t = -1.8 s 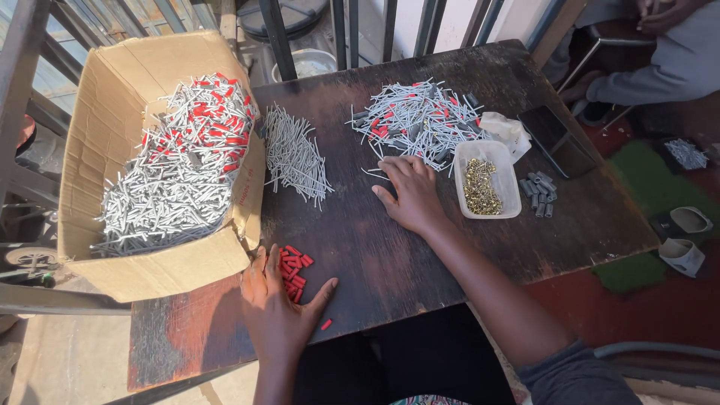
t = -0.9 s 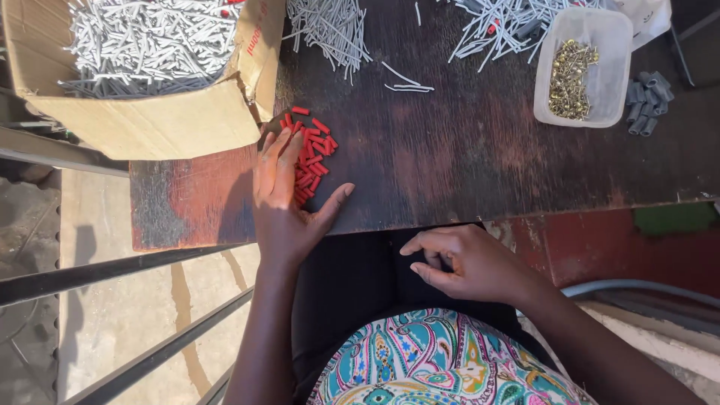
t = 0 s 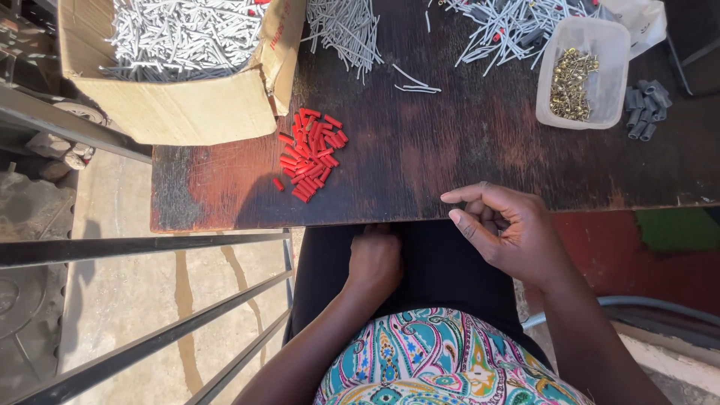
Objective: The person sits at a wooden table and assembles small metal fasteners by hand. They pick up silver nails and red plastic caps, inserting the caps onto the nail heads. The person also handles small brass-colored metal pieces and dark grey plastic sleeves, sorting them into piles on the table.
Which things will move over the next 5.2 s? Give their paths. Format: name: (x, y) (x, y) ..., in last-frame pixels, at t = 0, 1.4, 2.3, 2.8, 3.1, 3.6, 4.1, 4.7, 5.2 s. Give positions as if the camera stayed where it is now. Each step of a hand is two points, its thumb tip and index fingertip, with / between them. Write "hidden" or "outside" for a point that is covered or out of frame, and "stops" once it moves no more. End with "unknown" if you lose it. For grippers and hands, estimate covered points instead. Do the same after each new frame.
small bunch of silver nails: (416, 83) (415, 81) (429, 17) outside outside outside outside outside outside
left hand: (384, 252)/(386, 253) (362, 185)/(284, 125) (363, 158)/(301, 97) (361, 162)/(303, 103) stops
right hand: (457, 208)/(447, 190) (419, 104)/(424, 72) (423, 23)/(428, 20) outside outside outside (533, 25)/outside (546, 9)/outside outside

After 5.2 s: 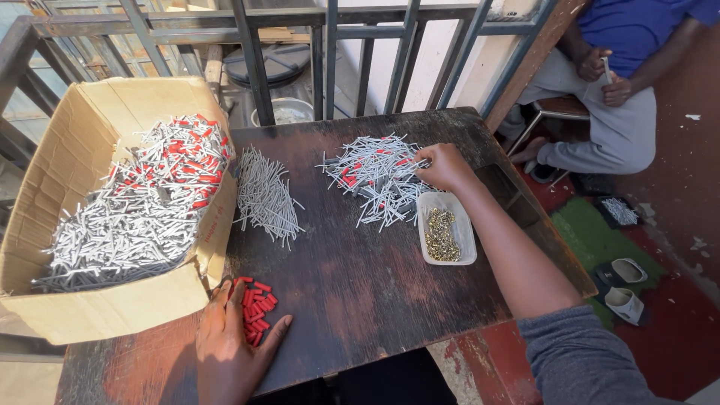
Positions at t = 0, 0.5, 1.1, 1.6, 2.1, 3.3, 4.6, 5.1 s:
small bunch of silver nails: (420, 162) (435, 146) (339, 247) (337, 253) (337, 254) (324, 253) (247, 319) (263, 177)
red plastic cap: hidden hidden (341, 260) (331, 266) (328, 267) (318, 267) hidden (283, 335)
left hand: (286, 319)/(239, 281) (286, 320)/(239, 283) (315, 250)/(336, 246) (317, 236)/(331, 235) (327, 243)/(339, 227) (312, 242)/(325, 226) (224, 312)/(259, 291) (284, 189)/(280, 174)
right hand: (416, 172)/(414, 163) (429, 153)/(427, 144) (347, 248)/(347, 236) (348, 246)/(346, 239) (353, 245)/(349, 233) (318, 277)/(320, 269) (291, 291)/(285, 278) (342, 281)/(336, 278)

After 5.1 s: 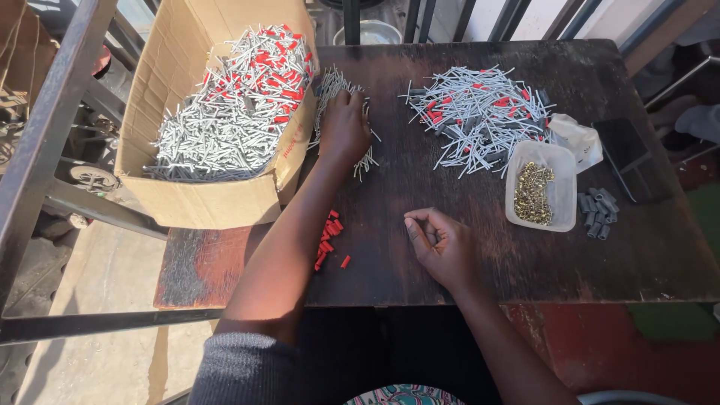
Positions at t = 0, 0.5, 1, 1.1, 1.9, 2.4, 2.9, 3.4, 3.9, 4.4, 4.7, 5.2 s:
pile of red plastic caps: (330, 236) (314, 231) (331, 230) (328, 231) stops
small bunch of silver nails: hidden hidden hidden hidden hidden hidden hidden (463, 163) (460, 178) (446, 188) (456, 180) (456, 180)
red plastic cap: hidden hidden hidden hidden hidden hidden hidden hidden hidden (459, 175) (447, 183) (413, 193)
left hand: (364, 118)/(363, 100) (377, 270)/(379, 227) (351, 239)/(339, 207) (347, 237)/(334, 207) (363, 266)/(298, 208) (360, 250)/(313, 196) stops
right hand: (411, 222)/(406, 218) (409, 224)/(407, 221) (548, 159)/(534, 162) (563, 159)/(539, 159) (375, 167)/(341, 196) (524, 176)/(534, 165) (516, 196)/(520, 192) (471, 189)/(458, 173) (475, 172)/(467, 162) (460, 178)/(462, 173) (452, 182)/(444, 175) (416, 197)/(410, 185)

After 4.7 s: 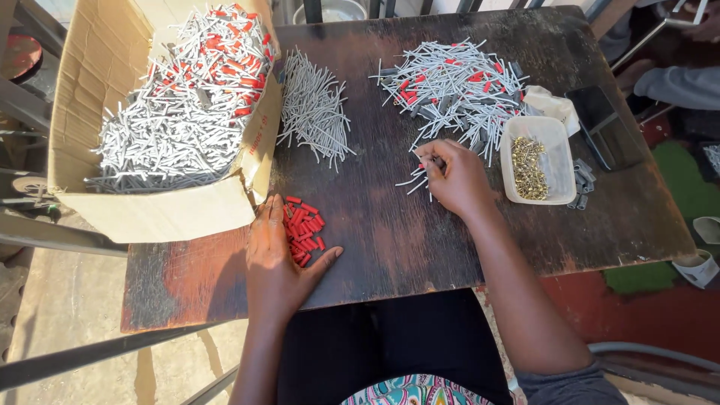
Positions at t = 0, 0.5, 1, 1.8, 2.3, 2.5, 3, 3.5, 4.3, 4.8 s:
small bunch of silver nails: (420, 175) (420, 175) (420, 175) (404, 187) (401, 195) (401, 195) (401, 195) (406, 199) (411, 203) (411, 203)
red plastic cap: (422, 165) (388, 179) hidden hidden hidden hidden hidden hidden hidden hidden
dark grey plastic sleeve: hidden hidden hidden hidden hidden hidden hidden hidden (429, 161) (473, 158)
right hand: (427, 164)/(418, 157) (391, 184)/(383, 171) (388, 195)/(380, 181) (390, 214)/(406, 181) (424, 155)/(433, 123) (406, 162)/(421, 131) (415, 157)/(430, 126) (403, 213)/(411, 185) (427, 173)/(431, 154) (464, 152)/(476, 153)

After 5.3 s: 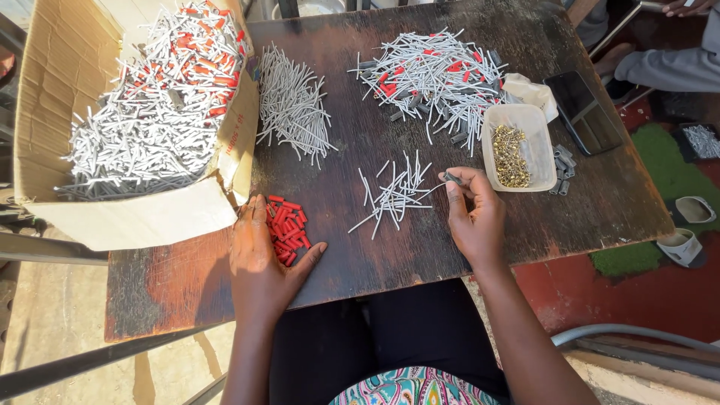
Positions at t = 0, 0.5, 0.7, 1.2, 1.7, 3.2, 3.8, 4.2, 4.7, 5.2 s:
small bunch of silver nails: (395, 195) (381, 194) (387, 190) (383, 176) (319, 113) hidden hidden hidden hidden hidden
dark grey plastic sleeve: (451, 178) (398, 187) (424, 172) (442, 171) (441, 169) (445, 165) (455, 172) (430, 154) (433, 157) (450, 141)
left hand: (324, 245)/(260, 197) (324, 243)/(262, 196) (325, 245)/(284, 213) (425, 223)/(428, 189) (364, 133)/(362, 111) (450, 150)/(448, 123) (411, 187)/(411, 168) (402, 186)/(393, 167) (394, 128)/(388, 106) (392, 106)/(395, 100)
right hand: (453, 182)/(449, 172) (393, 188)/(389, 185) (425, 178)/(422, 170) (447, 178)/(447, 171) (445, 175)/(444, 172) (449, 171)/(445, 160) (451, 176)/(456, 168) (419, 158)/(417, 140) (438, 147)/(435, 142) (445, 151)/(453, 131)

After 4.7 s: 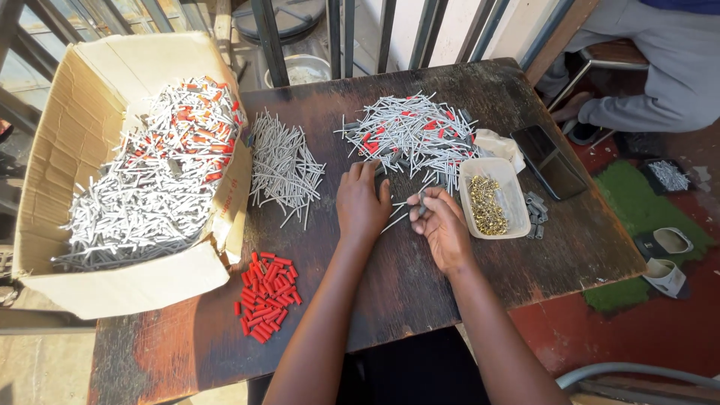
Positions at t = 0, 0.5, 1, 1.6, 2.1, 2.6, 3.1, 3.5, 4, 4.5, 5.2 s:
dark grey plastic sleeve: (422, 208) (437, 191) hidden hidden hidden hidden hidden hidden hidden hidden hidden
handful of dark grey sleeves: hidden (368, 171) (378, 188) (369, 178) (377, 178) (363, 179) (370, 177) (373, 173) (373, 180) (370, 183) (382, 177)
dark grey plastic sleeve: hidden hidden hidden (406, 153) (377, 154) hidden hidden hidden hidden hidden hidden
left hand: (384, 182)/(378, 163) (382, 164)/(384, 158) (366, 162)/(390, 163) (362, 164)/(372, 158) (374, 162)/(382, 155) (356, 161)/(367, 162) (369, 162)/(379, 153) (367, 159)/(385, 148) (371, 157)/(381, 166) (368, 159)/(383, 158) (390, 178)/(383, 173)
right hand: (426, 199)/(423, 194) (433, 200)/(439, 182) (404, 182)/(409, 178) (395, 158)/(406, 141) (397, 152)/(389, 141) (410, 167)/(414, 153) (415, 160)/(409, 149) (422, 129)/(420, 124) (388, 160)/(385, 145) (413, 132)/(414, 130) (401, 147)/(403, 136)

